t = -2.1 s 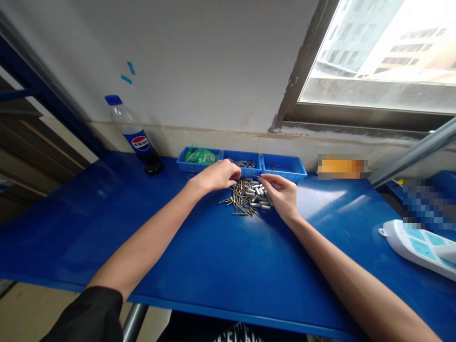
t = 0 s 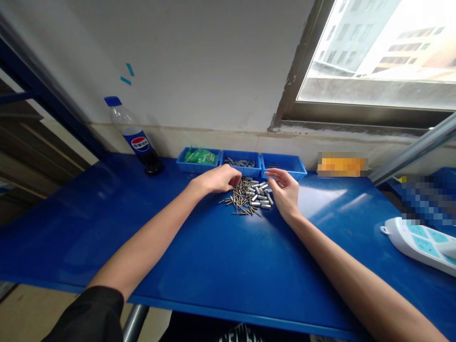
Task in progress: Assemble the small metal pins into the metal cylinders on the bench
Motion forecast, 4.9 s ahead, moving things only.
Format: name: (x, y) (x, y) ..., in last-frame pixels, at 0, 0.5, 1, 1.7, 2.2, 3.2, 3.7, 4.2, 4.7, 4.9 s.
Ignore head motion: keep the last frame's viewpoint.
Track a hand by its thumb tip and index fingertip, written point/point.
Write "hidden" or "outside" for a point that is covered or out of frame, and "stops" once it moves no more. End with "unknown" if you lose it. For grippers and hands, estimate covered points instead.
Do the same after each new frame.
small brass-coloured metal pin: hidden (241, 176) (248, 177) (268, 167) hidden hidden hidden hidden hidden hidden
small brass-coloured metal pin: hidden hidden hidden hidden hidden hidden (243, 178) (249, 182) (264, 173) hidden
left hand: (231, 188)/(236, 188) (238, 177)/(239, 178) (244, 178)/(247, 177) (239, 186)/(241, 182) (229, 186)/(235, 187) (222, 184)/(233, 185) (242, 179)/(244, 179) (248, 184)/(245, 181) (237, 184)/(238, 181) (231, 186)/(234, 183)
right hand: (268, 178)/(268, 172) (261, 181)/(260, 177) (254, 184)/(253, 179) (268, 176)/(269, 169) (266, 177)/(267, 169) (266, 178)/(264, 173) (262, 182)/(260, 176) (254, 186)/(253, 183) (266, 178)/(266, 172) (271, 177)/(275, 164)

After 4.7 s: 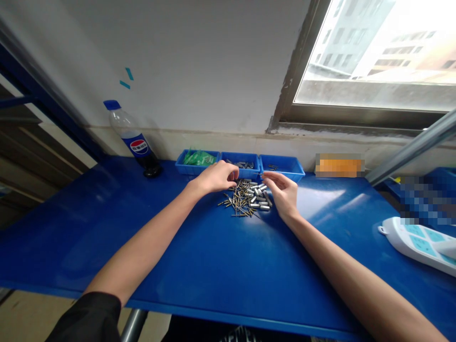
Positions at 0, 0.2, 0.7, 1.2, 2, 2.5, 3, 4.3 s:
small brass-coloured metal pin: hidden hidden hidden (249, 181) (251, 183) (266, 171) hidden hidden
left hand: (236, 186)/(236, 182) (230, 188)/(233, 185) (229, 182)/(236, 183) (246, 183)/(245, 181) (250, 185)/(246, 184) (234, 191)/(235, 188) (228, 189)/(237, 188) (253, 180)/(252, 179)
right hand: (265, 179)/(264, 174) (270, 179)/(273, 166) (268, 181)/(269, 171) (255, 187)/(253, 184) (252, 188)/(252, 185) (266, 176)/(269, 169) (267, 177)/(267, 172) (253, 187)/(253, 184)

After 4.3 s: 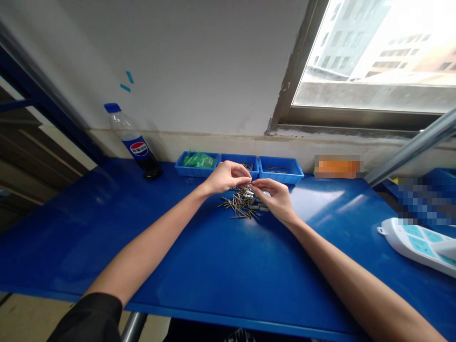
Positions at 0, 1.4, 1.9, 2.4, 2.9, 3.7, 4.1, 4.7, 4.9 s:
small brass-coloured metal pin: hidden hidden (245, 182) (251, 183) (270, 172) hidden hidden hidden hidden
small brass-coloured metal pin: hidden hidden hidden hidden hidden (239, 181) (248, 180) (250, 185) (251, 185)
left hand: (252, 182)/(251, 181) (233, 178)/(237, 181) (244, 186)/(243, 185) (250, 184)/(246, 188) (230, 195)/(234, 192) (235, 182)/(239, 183) (246, 182)/(246, 179) (249, 187)/(249, 185) (247, 189)/(247, 188)
right hand: (252, 189)/(252, 185) (267, 179)/(266, 173) (259, 185)/(258, 178) (253, 188)/(253, 185) (267, 178)/(270, 168) (263, 181)/(262, 175) (252, 188)/(252, 183) stops

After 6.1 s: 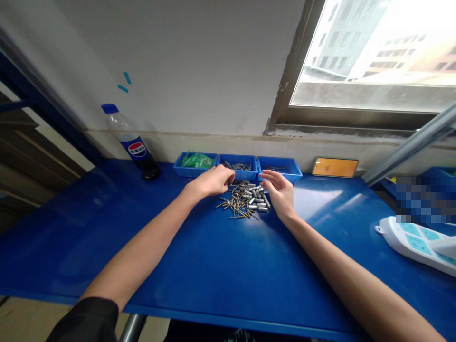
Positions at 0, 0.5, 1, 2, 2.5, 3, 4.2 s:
small brass-coloured metal pin: hidden hidden hidden hidden (246, 183) (249, 185) (263, 175)
left hand: (224, 186)/(232, 185) (240, 184)/(247, 181) (238, 187)/(242, 184) (232, 185)/(237, 187) (245, 186)/(245, 184) (249, 187)/(248, 189) (229, 185)/(231, 187)
right hand: (263, 179)/(263, 173) (254, 186)/(254, 178) (257, 183)/(256, 179) (263, 182)/(262, 173) (253, 188)/(252, 180) (252, 189)/(252, 185) (265, 179)/(264, 175)

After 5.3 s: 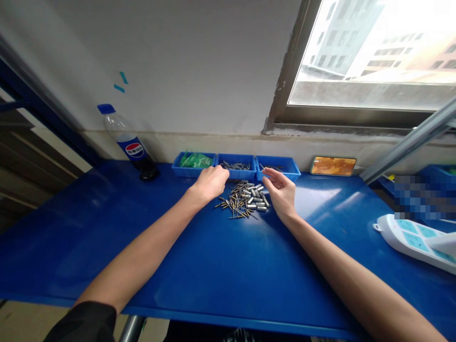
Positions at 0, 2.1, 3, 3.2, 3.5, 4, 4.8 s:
left hand: (223, 186)/(225, 182) (233, 187)/(241, 185) (231, 183)/(235, 186) (229, 183)/(234, 186) (230, 184)/(236, 185) (231, 187)/(233, 186) (218, 183)/(223, 182)

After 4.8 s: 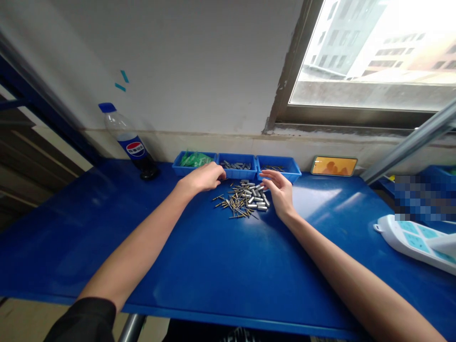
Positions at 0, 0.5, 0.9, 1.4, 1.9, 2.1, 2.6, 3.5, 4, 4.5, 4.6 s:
small brass-coloured metal pin: hidden hidden (240, 181) (246, 185) (265, 172) hidden hidden hidden hidden hidden hidden
small brass-coloured metal pin: hidden hidden hidden hidden hidden hidden (241, 179) (262, 172) hidden hidden hidden
left hand: (219, 183)/(224, 182) (222, 181)/(222, 183) (233, 187)/(234, 188) (241, 189)/(239, 191) (217, 201)/(225, 194) (214, 197)/(226, 193) (241, 180)/(242, 180) (223, 188)/(230, 187) (217, 189)/(225, 191) (245, 183)/(246, 183) (246, 183)/(246, 182)
right hand: (264, 179)/(263, 174) (264, 180)/(262, 174) (256, 183)/(255, 178) (248, 190)/(247, 188) (268, 179)/(268, 167) (266, 180)/(266, 170) (259, 182)/(258, 175) (263, 178)/(264, 171) (268, 180)/(266, 172) (256, 184)/(253, 176) (254, 185)/(252, 178)

